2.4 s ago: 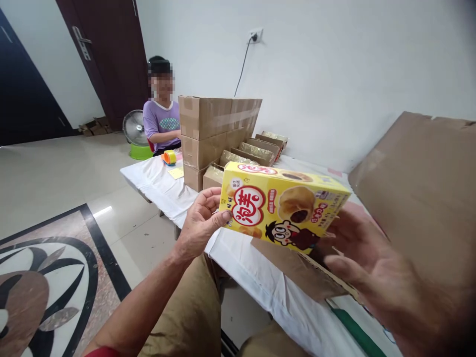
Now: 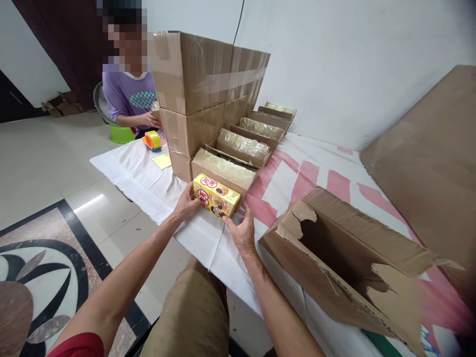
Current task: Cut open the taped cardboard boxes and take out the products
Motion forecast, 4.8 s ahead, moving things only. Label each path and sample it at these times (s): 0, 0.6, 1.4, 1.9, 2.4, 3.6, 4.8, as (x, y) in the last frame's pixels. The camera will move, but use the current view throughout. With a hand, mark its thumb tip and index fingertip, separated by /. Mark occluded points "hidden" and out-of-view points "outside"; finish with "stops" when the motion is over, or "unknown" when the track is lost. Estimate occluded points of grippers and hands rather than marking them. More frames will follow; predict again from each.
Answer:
cardboard box with torn corrugated flaps: (342, 263) (342, 263) (342, 263) (342, 263) (337, 260) (216, 244) (203, 212)
left hand: (202, 201)/(201, 184) (208, 220)/(201, 196) (180, 201)/(183, 187) (245, 247)/(247, 227) (306, 236)/(283, 198) (176, 232)/(179, 227) (188, 237)/(169, 213)

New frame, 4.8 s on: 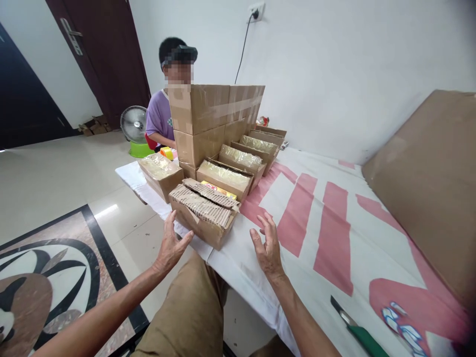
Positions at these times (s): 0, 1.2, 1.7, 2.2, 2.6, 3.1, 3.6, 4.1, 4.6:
cardboard box with torn corrugated flaps: (204, 212) hidden hidden (227, 186) stops
small taped cardboard box: (161, 176) (161, 176) (161, 176) (161, 176) (161, 176) (161, 176) (167, 178) (191, 210) (219, 228)
right hand: (251, 230)/(255, 216) (251, 233)/(252, 225) (252, 233)/(253, 225) (254, 234)/(254, 226) (255, 233)/(255, 226) (255, 232)/(257, 226) (256, 233)/(259, 229) (255, 232)/(256, 227) (260, 230)/(254, 224)

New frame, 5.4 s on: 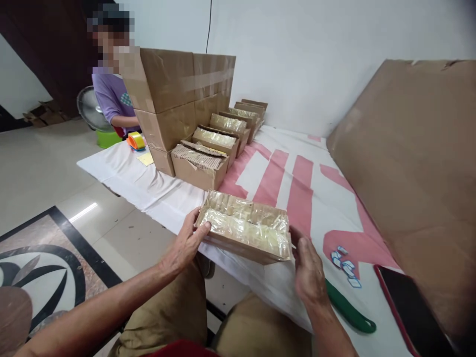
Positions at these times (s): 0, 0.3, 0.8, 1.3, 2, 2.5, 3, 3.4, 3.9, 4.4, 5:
green-handled knife: (345, 307) (323, 282) (315, 275) (318, 253) (225, 210) (233, 212) (229, 214) (252, 225) (276, 226) (336, 230) (316, 277)
left hand: (209, 221)/(205, 207) (204, 210)/(200, 198) (208, 214)/(206, 198) (204, 212)/(203, 198) (205, 213)/(204, 198) (206, 214)/(204, 198) (206, 215)/(204, 198) (204, 217)/(203, 200) (205, 215)/(202, 200) (205, 214)/(203, 199) (214, 223)/(221, 216)
right hand: (304, 236)/(288, 226) (325, 285)/(324, 273) (318, 285)/(314, 272) (311, 251)/(299, 241) (232, 212)/(235, 221) (238, 214)/(240, 220) (235, 217)/(236, 220) (255, 223)/(256, 229) (278, 225)/(287, 235) (341, 234)/(331, 235) (309, 255)/(304, 246)

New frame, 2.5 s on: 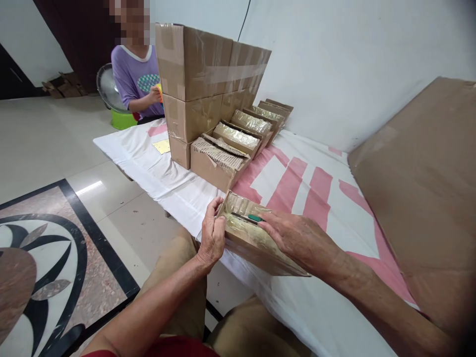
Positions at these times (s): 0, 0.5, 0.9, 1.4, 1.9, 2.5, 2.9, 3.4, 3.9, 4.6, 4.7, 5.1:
small taped cardboard box: (259, 238) (258, 238) (263, 240) (264, 238) (263, 236) (272, 244) (265, 237) (270, 240) (266, 248) (265, 231) (263, 231) (261, 238)
green-handled knife: (254, 219) (248, 219) (270, 234) (298, 240) (367, 257) (329, 299) (336, 308) stops
left hand: (223, 215)/(222, 198) (223, 217)/(222, 198) (221, 218)/(221, 200) (222, 216)/(219, 199) (223, 215)/(220, 199) (235, 228)/(242, 222) (238, 229)/(246, 232) (241, 229)/(255, 222) (227, 257)/(241, 259) (229, 244)/(242, 240) stops
right hand: (259, 222)/(258, 228) (254, 224)/(253, 227) (274, 233)/(272, 239) (301, 240)/(309, 252) (377, 264)/(359, 262) (326, 276)/(320, 265) (314, 250)/(293, 223) (310, 233)/(294, 226) (316, 260)/(298, 259) (291, 232)/(285, 212) (288, 229)/(282, 213) (284, 226)/(278, 218)

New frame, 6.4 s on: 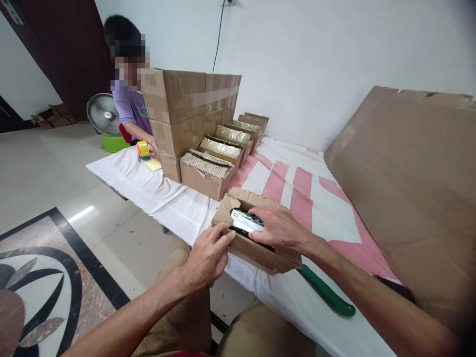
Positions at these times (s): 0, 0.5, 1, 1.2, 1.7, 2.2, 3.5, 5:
small taped cardboard box: (257, 233) (261, 244) (258, 227) (258, 227) (258, 227) (258, 227) (258, 227) (271, 236)
green and white milk carton: (248, 221) (289, 227) (262, 262) (242, 260) (171, 220) (194, 192) stops
left hand: (222, 247)/(236, 234) (235, 246)/(235, 217) (242, 267)/(230, 217) (218, 262)/(212, 219) (160, 220)/(152, 214) (187, 184)/(188, 186) (215, 231)/(219, 206) (234, 210)/(228, 196)
right hand: (252, 229)/(246, 219) (288, 234)/(288, 211) (266, 269)/(276, 237) (255, 272)/(256, 235) (186, 228)/(179, 209) (202, 202)/(201, 189) (228, 302)/(215, 296) (313, 267)/(314, 234)

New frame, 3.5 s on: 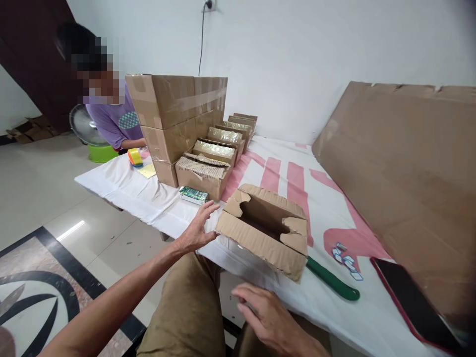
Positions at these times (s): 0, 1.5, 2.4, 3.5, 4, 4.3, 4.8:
small taped cardboard box: (264, 228) (276, 232) (184, 206) (183, 202) stops
left hand: (219, 233)/(220, 207) (236, 210)/(228, 196) (159, 204)/(159, 194) unknown
right hand: (240, 303)/(226, 300) (319, 258)/(316, 225) (210, 219)/(214, 196) (206, 231)/(210, 209) stops

